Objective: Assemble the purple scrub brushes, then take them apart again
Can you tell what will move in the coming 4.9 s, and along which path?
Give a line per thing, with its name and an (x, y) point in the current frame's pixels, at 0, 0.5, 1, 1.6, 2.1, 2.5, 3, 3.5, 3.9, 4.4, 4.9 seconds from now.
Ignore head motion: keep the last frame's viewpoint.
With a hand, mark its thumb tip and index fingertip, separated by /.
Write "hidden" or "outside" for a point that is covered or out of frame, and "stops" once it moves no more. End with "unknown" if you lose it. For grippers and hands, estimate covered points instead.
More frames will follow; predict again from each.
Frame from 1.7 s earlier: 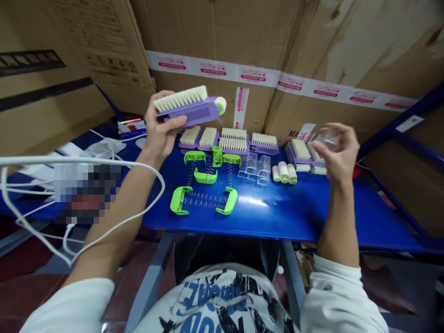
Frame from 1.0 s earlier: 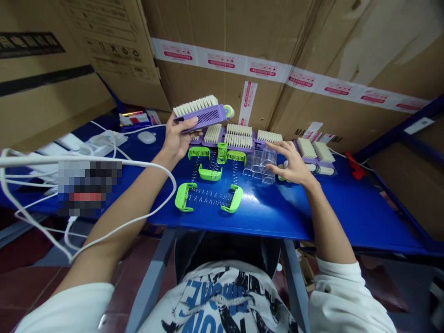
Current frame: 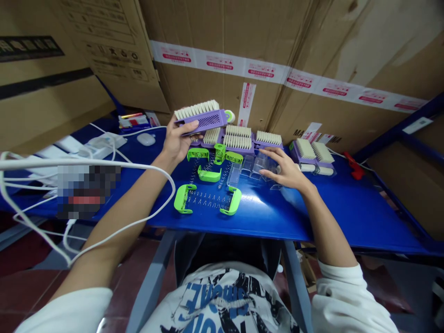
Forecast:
purple scrub brush: (201, 117) (255, 148) (271, 212) (271, 215) (268, 210) (271, 209) (271, 201) (278, 203) (259, 191) (238, 179) (253, 131)
white and green lint roller: (229, 117) (293, 150) (288, 193) (284, 195) (283, 192) (279, 191) (284, 185) (315, 180) (316, 161) (295, 167) (296, 169)
left hand: (197, 124)/(187, 110) (244, 163)/(238, 136) (289, 219)/(289, 206) (284, 213)/(285, 200) (280, 207)/(277, 195) (276, 201)/(276, 186) (277, 202)/(281, 162) (283, 206)/(280, 182) (260, 183)/(250, 158) (234, 159)/(223, 147) (226, 118)/(233, 126)
right hand: (259, 172)/(257, 151) (275, 161)/(281, 136) (274, 207)/(272, 186) (276, 199)/(267, 187) (273, 196)/(265, 184) (269, 193)/(265, 183) (271, 191)/(272, 178) (315, 184)/(304, 163) (304, 171)/(310, 145) (291, 175)/(290, 153) (233, 166)/(291, 87)

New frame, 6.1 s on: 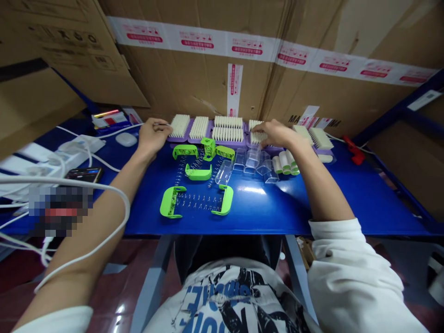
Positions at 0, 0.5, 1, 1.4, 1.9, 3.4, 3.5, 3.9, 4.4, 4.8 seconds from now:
clear plastic cover: (224, 172) (224, 172) (224, 172) (224, 172) (224, 172) (224, 151) (225, 130) (182, 118) (185, 123) (182, 123)
clear plastic cover: (253, 160) (253, 160) (253, 148) (249, 142) (244, 146) hidden hidden hidden (242, 154) (242, 154)
clear plastic cover: (271, 174) (271, 174) (271, 174) (271, 174) (271, 174) (271, 174) (271, 174) (271, 174) (271, 174) (269, 188)
right hand: (260, 148)/(250, 132) (256, 137)/(249, 129) (250, 159)/(236, 137) (247, 157)/(234, 133) (246, 160)/(237, 134) (216, 162)/(212, 135) (214, 147)/(210, 115) (233, 155)/(235, 120) (267, 168)/(262, 134) (271, 197)/(271, 170)

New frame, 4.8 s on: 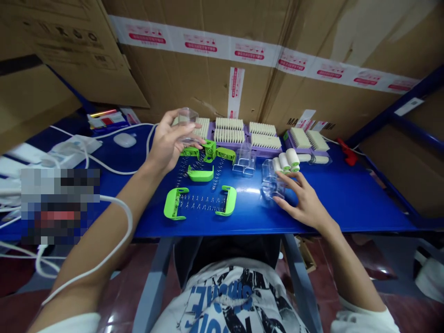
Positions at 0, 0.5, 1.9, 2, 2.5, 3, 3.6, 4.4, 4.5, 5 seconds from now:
clear plastic cover: (186, 124) (189, 126) (250, 154) (252, 154) (250, 155) (250, 153) (250, 152) (262, 139) (259, 140) (263, 143)
clear plastic cover: (272, 189) (271, 165) (266, 159) (266, 160) (265, 162) (265, 162) (265, 161) (265, 167) stops
left hand: (195, 128)/(189, 113) (197, 129)/(191, 116) (248, 164)/(256, 138) (249, 164)/(257, 138) (241, 166)/(254, 143) (246, 166)/(254, 144) (248, 167)/(254, 144) (259, 148)/(266, 132) (259, 150)/(266, 135) (265, 149)/(269, 130)
right hand: (274, 197)/(273, 171) (271, 176)/(269, 154) (266, 161)/(257, 148) (266, 161)/(256, 152) (267, 168)/(259, 155) (266, 167)/(260, 155) (265, 168)/(261, 153) (301, 153)/(292, 155) (300, 154)/(291, 156) (308, 153)/(299, 156)

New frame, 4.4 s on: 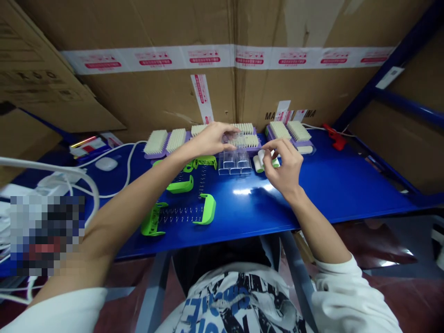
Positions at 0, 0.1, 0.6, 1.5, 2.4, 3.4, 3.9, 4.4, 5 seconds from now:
purple scrub brush: (279, 131) (279, 131) (279, 131) hidden (278, 131) (259, 86) (169, 136) (130, 115) (139, 118)
white and green lint roller: (284, 150) (284, 150) (284, 150) (284, 150) (284, 150) (251, 139) (223, 129) (155, 99) (166, 107)
green clip with springs: hidden hidden hidden hidden hidden (231, 89) (141, 157) (118, 136) (125, 137)
clear plastic cover: (284, 153) (284, 153) (284, 153) (284, 153) (284, 153) (244, 147) (183, 139) (272, 80) (235, 147)
left hand: (233, 150)/(238, 132) (234, 151)/(239, 136) (238, 150)/(240, 129) (227, 148)/(229, 134) (165, 133)/(163, 132) (177, 145)/(167, 123) (169, 152)/(160, 114) (127, 120)/(140, 118) (143, 130)/(131, 123)
right hand: (268, 149)/(261, 152) (268, 150)/(260, 154) (275, 148)/(267, 152) (239, 146)/(234, 136) (262, 133)/(281, 119) (243, 104)/(247, 61) (195, 150)/(186, 103) (261, 70)/(268, 74) (238, 153)/(233, 143)

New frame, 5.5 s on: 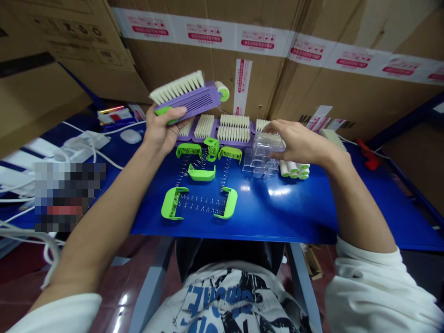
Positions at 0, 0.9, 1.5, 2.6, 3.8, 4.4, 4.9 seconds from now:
purple scrub brush: (186, 97) (186, 98) (189, 101) (186, 100) (189, 102) (193, 105) (207, 111)
white and green lint roller: (222, 92) (222, 93) (222, 95) (218, 94) (220, 96) (225, 100) (249, 117)
green clip with springs: (166, 114) (166, 113) (168, 116) (165, 115) (167, 116) (171, 118) (172, 122)
clear plastic cover: (269, 142) (284, 130) (269, 203) (282, 201) (282, 201) (272, 198) (261, 182)
left hand: (187, 111)/(171, 98) (187, 111)/(177, 103) (187, 112)/(175, 101) (187, 111)/(174, 103) (188, 113)/(176, 103) (191, 115)/(180, 102) (204, 128)/(198, 105)
right hand: (269, 156)/(261, 135) (278, 141)/(279, 111) (263, 212)/(258, 195) (272, 166)/(267, 143) (259, 166)/(255, 129) (279, 203)/(272, 189) (265, 185)/(275, 155)

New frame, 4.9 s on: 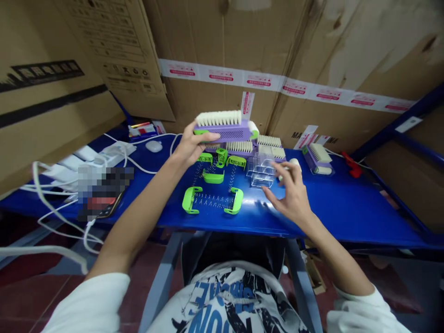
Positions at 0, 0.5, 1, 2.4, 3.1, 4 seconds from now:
purple scrub brush: (223, 127) (265, 165) (303, 171) (288, 186) (253, 192) (280, 204)
white and green lint roller: (253, 131) (299, 189) hidden hidden (294, 208) (366, 185)
green clip with springs: (202, 134) (235, 168) (215, 144) (193, 190) stops
left hand: (221, 139)/(215, 122) (245, 175)/(251, 136) (221, 157)/(228, 134) (208, 194)/(196, 171) (251, 207)/(236, 171) (284, 210)/(281, 193)
right hand: (265, 183)/(273, 159) (267, 184)/(282, 158) (310, 186)/(315, 163) (292, 194)/(300, 179) (281, 220)/(283, 193) (354, 192)/(347, 167)

